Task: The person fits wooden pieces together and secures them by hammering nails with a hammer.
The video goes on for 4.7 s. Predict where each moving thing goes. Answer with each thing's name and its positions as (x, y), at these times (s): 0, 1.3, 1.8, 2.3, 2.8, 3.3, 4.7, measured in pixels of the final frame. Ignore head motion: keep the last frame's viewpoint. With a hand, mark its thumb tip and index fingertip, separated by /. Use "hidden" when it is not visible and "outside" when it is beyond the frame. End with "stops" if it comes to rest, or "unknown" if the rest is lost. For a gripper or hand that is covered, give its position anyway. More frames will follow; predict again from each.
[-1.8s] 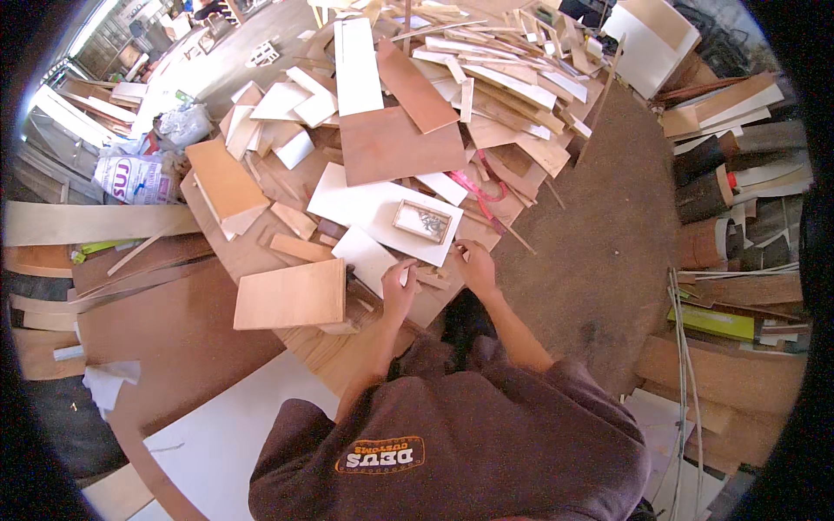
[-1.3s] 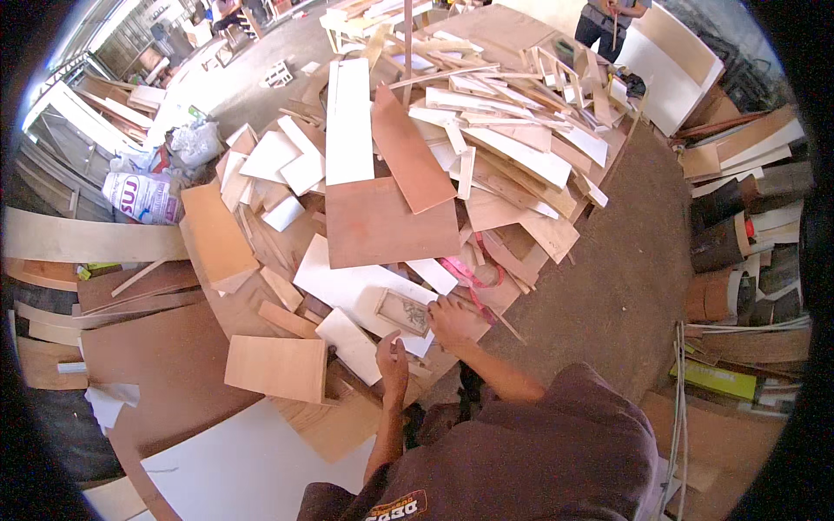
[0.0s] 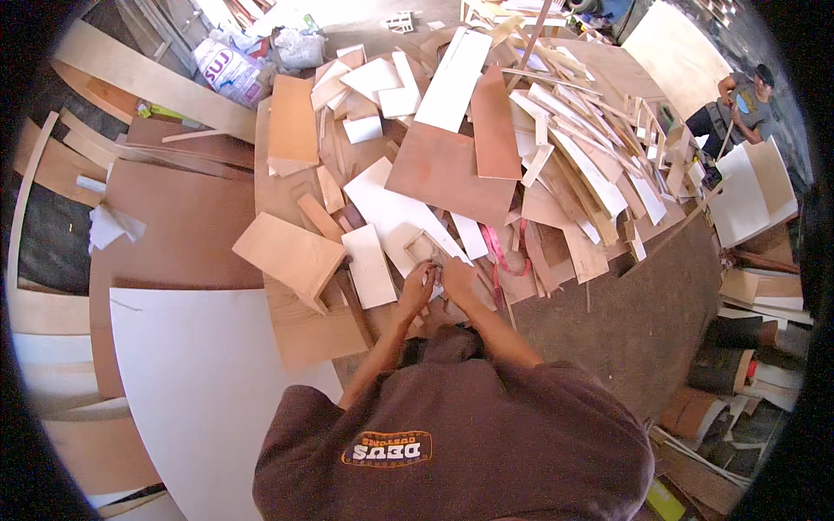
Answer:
small white-faced plywood board: (369, 266) (368, 263) (369, 263) (368, 260) (367, 261) (365, 256) (371, 288)
left hand: (434, 268)/(435, 262) (399, 301)/(376, 282) (402, 290)/(389, 262) (389, 298)/(397, 276) (379, 297)/(393, 282) (397, 282)/(391, 262) (409, 303)/(405, 295)
right hand: (444, 267)/(448, 267) (454, 306)/(461, 302) (464, 327)/(468, 320) (447, 322)/(450, 319) (405, 315)/(419, 305) (427, 294)/(438, 285) (490, 310)/(500, 304)

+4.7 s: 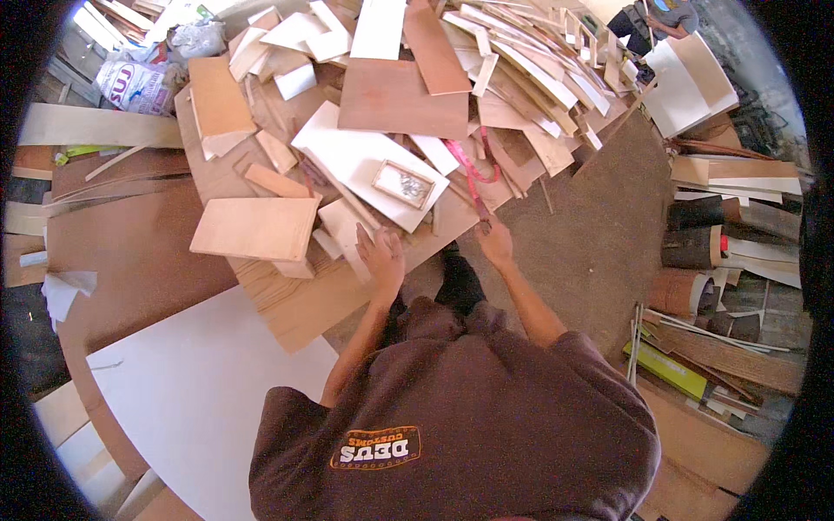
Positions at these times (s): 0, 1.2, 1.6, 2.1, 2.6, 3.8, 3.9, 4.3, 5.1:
left hand: (392, 240)/(384, 233) (466, 228)/(459, 218) (481, 254)/(477, 250) (470, 267)/(468, 264) (463, 266)/(460, 265) (306, 271)/(310, 273) (293, 273)/(299, 277) (260, 261)/(269, 260) (254, 241)/(249, 227)
right hand: (472, 223)/(479, 215) (491, 220)/(492, 213) (516, 225)/(515, 223) (516, 236)/(515, 236) (508, 238)/(507, 237) (330, 260)/(331, 251) (334, 253)/(336, 247) (303, 240)/(307, 232) (331, 244)/(331, 242)

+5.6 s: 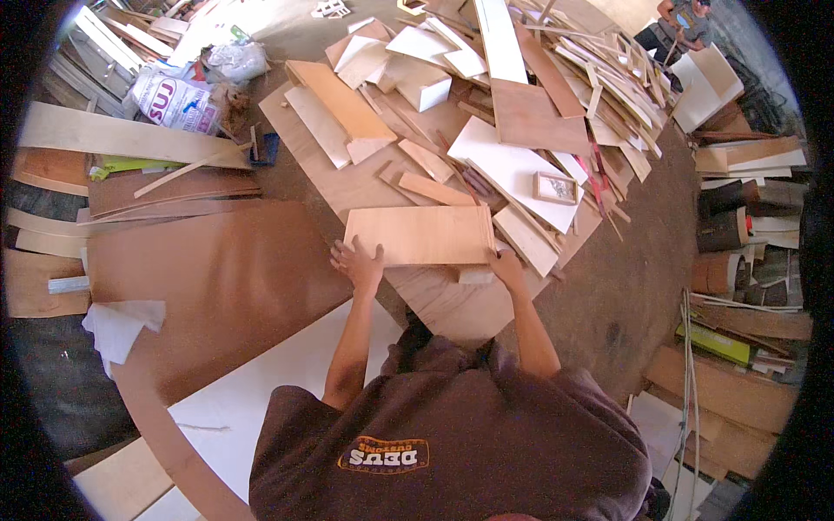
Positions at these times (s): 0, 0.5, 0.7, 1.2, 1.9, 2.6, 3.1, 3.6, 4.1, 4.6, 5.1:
L-shaped plywood assembly: (420, 236) (426, 236) (426, 235) (410, 235) (452, 236) (472, 221) (470, 224) (466, 224) stops
left hand: (385, 249)/(358, 235) (429, 275)/(442, 242) (428, 268)/(443, 234) (399, 271)/(425, 239) (441, 256)/(477, 238) (468, 255)/(494, 253) (468, 270)/(492, 259) (459, 266)/(504, 238) (469, 261)/(511, 226) (470, 268)/(513, 233) (470, 271)/(518, 240)
right hand: (492, 249)/(499, 258) (488, 258)/(492, 260) (481, 259)/(487, 261) (506, 269)/(501, 269) (485, 282)/(489, 272) (492, 282)/(497, 278) (490, 287)/(496, 282) (486, 291)/(492, 286) (485, 293)/(492, 289) (485, 298)/(493, 292) (483, 294)/(486, 292)

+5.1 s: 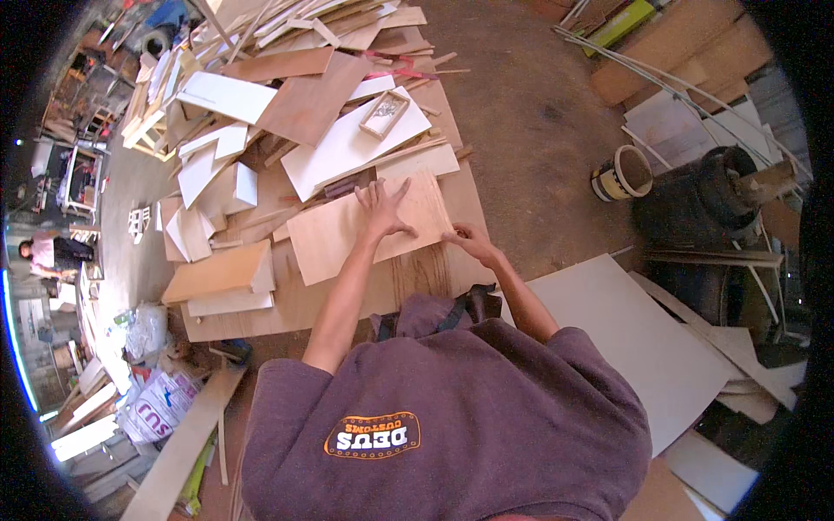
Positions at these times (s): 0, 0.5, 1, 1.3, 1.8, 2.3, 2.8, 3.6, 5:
left hand: (415, 239)/(409, 179) (413, 230)/(393, 200) (421, 247)/(417, 248) (423, 242)/(421, 240) (422, 244)/(418, 241) (424, 242)/(419, 242) (414, 236)/(413, 238) stops
right hand: (443, 236)/(444, 230) (444, 230)/(440, 228) (446, 228)/(444, 230) (445, 230)/(443, 230) (447, 229)/(444, 229) (448, 228)/(444, 228) (447, 231)/(444, 228) (445, 233)/(443, 229) (461, 211)/(454, 204)

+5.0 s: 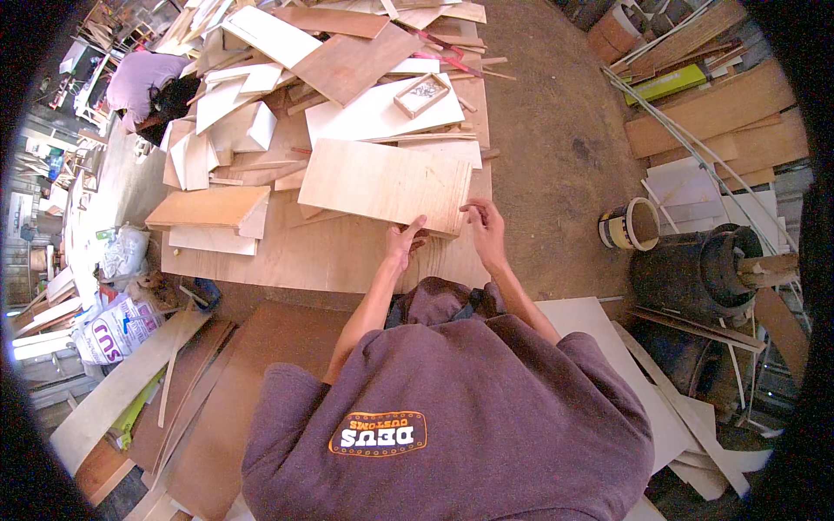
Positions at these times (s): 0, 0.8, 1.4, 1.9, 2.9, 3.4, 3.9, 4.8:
left hand: (425, 216)/(419, 219) (425, 216)/(422, 221) (426, 217)/(424, 221) (427, 216)/(424, 221) (427, 219)/(432, 227) (423, 216)/(430, 224) (421, 221)/(425, 224) (412, 228)/(417, 220)
right hand: (472, 209)/(468, 201) (433, 225)/(434, 221) (430, 223)/(425, 222) (433, 225)/(429, 222) (435, 229)/(428, 227) (434, 230)/(431, 227) (426, 234)/(426, 230) (417, 232)/(421, 230)

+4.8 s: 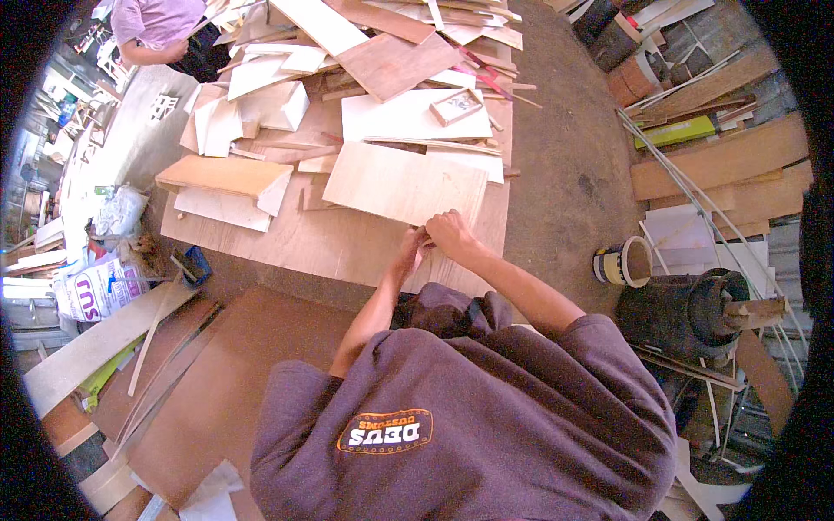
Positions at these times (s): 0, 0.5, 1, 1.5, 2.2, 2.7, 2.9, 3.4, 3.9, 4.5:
left hand: (428, 230)/(432, 224) (434, 234)/(429, 223) (433, 234)/(435, 227) (434, 233)/(432, 226) (444, 230)/(441, 214) (446, 222)/(442, 211) (444, 226)/(440, 208) (442, 225)/(441, 210) (446, 222)/(445, 214) (449, 217)/(443, 217)
right hand: (433, 234)/(436, 233) (435, 235)/(437, 230) (438, 229)/(441, 228) (439, 234)/(439, 228) (448, 219)/(447, 217) (449, 219)/(444, 212) (449, 221)/(444, 215) (446, 213)/(439, 201) (457, 209)/(457, 192) (481, 238)/(483, 227)

